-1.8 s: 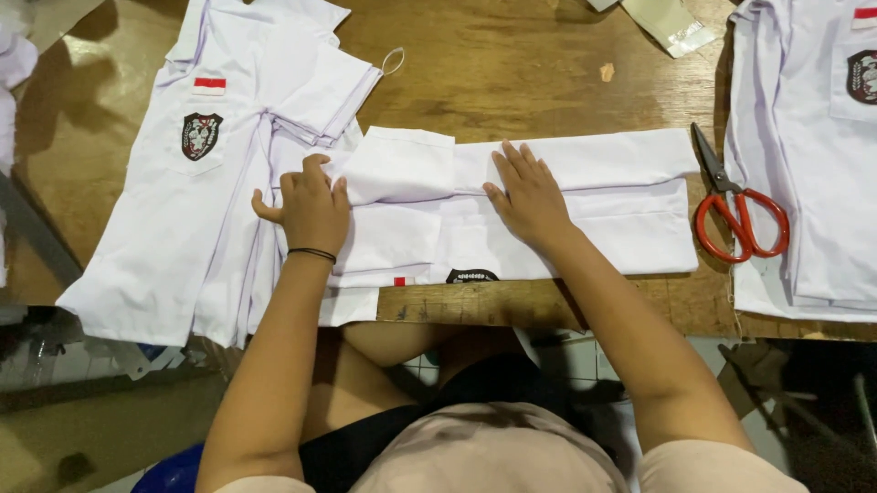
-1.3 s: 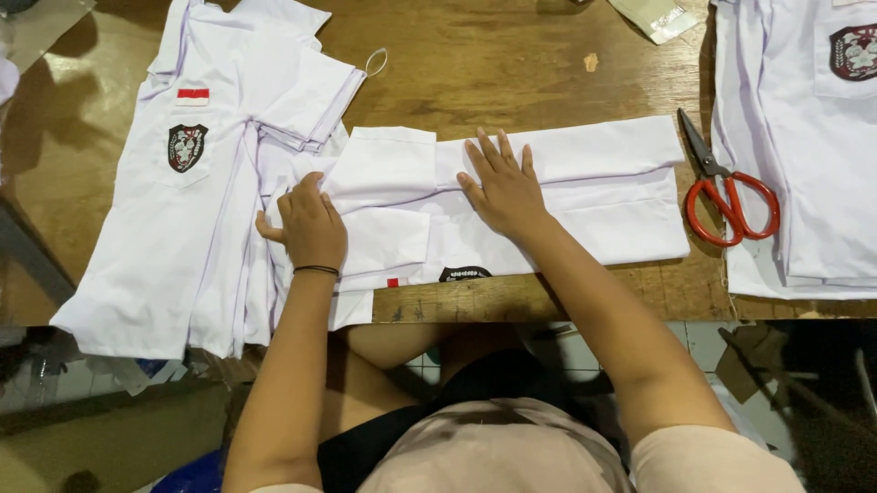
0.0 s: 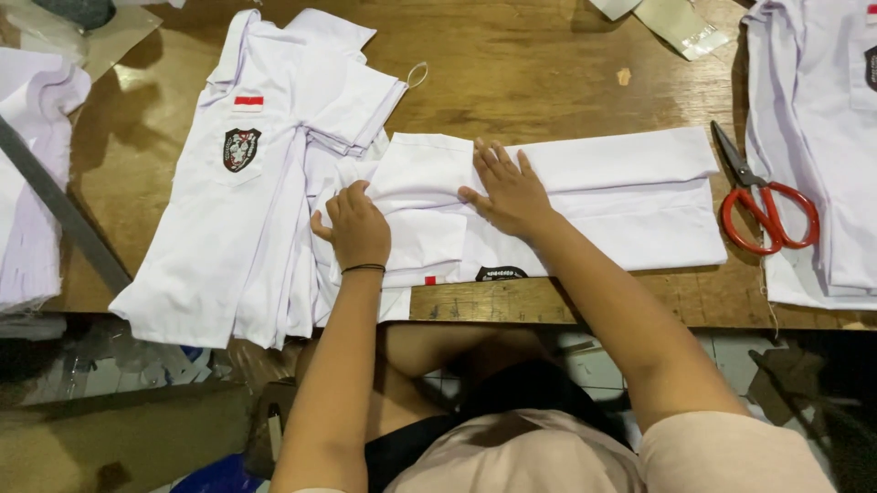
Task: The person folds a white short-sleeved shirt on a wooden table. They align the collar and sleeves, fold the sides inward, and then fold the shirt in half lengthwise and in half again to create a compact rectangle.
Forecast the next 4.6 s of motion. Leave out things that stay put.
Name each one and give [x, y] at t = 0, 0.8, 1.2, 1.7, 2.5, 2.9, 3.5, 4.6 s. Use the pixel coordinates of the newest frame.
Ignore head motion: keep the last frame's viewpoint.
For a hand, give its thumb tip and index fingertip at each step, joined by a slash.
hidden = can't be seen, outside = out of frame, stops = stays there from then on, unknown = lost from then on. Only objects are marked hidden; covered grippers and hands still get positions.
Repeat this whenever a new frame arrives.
right hand: [459, 186]/[478, 152] [631, 141]/[656, 124] [548, 162]/[565, 134] [499, 176]/[517, 144] [525, 166]/[552, 134] [460, 187]/[479, 153] [623, 152]/[655, 126] [616, 154]/[651, 129]

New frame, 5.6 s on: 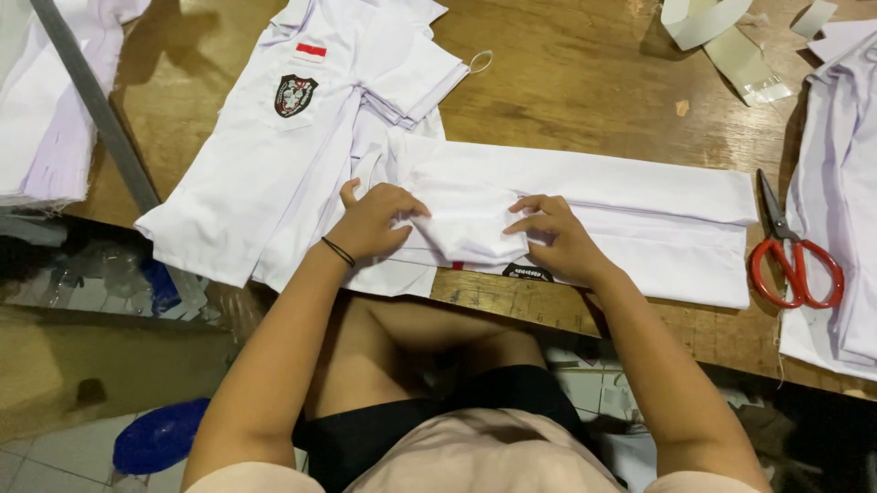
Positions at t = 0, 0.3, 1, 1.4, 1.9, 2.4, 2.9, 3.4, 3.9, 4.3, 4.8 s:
left hand: [407, 230]/[424, 208] [413, 241]/[428, 225] [423, 201]/[414, 215] [423, 205]/[411, 208] [480, 179]/[478, 153] [452, 177]/[418, 146] [468, 164]/[450, 119] [486, 179]/[476, 150] [488, 181]/[476, 153] [487, 184]/[477, 156] [507, 198]/[492, 172]
right hand: [521, 245]/[508, 229] [527, 245]/[506, 233] [517, 203]/[519, 214] [512, 205]/[524, 178] [475, 205]/[476, 172] [471, 208]/[476, 177] [493, 188]/[488, 165] [487, 181]/[491, 159] [636, 196]/[655, 171] [622, 196]/[644, 171] [509, 211]/[518, 177]

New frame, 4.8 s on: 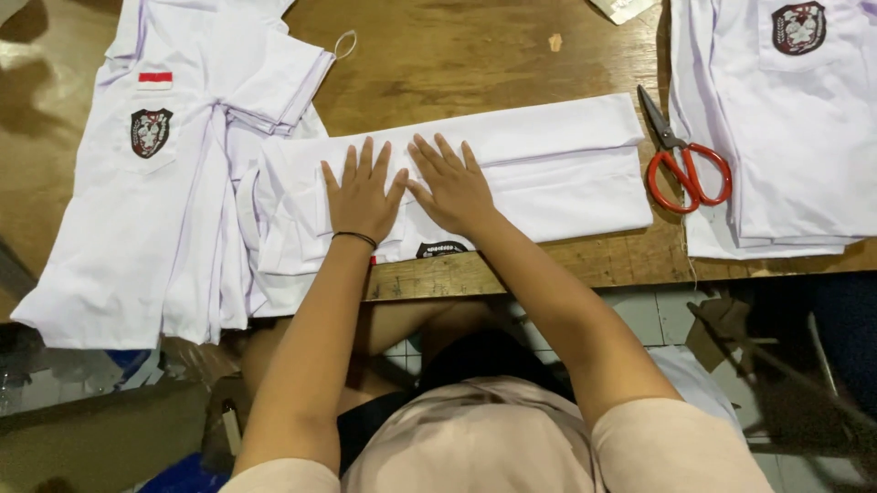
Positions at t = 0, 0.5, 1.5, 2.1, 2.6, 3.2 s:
left hand: [405, 174]/[388, 151] [365, 172]/[337, 149] [400, 173]/[373, 148] [359, 177]/[339, 154] [436, 205]/[436, 184] [439, 204]/[438, 185]
right hand: [412, 186]/[414, 150] [573, 141]/[584, 114] [499, 150]/[498, 122] [616, 146]/[634, 121] [634, 129]/[648, 137] [632, 119]/[649, 120]

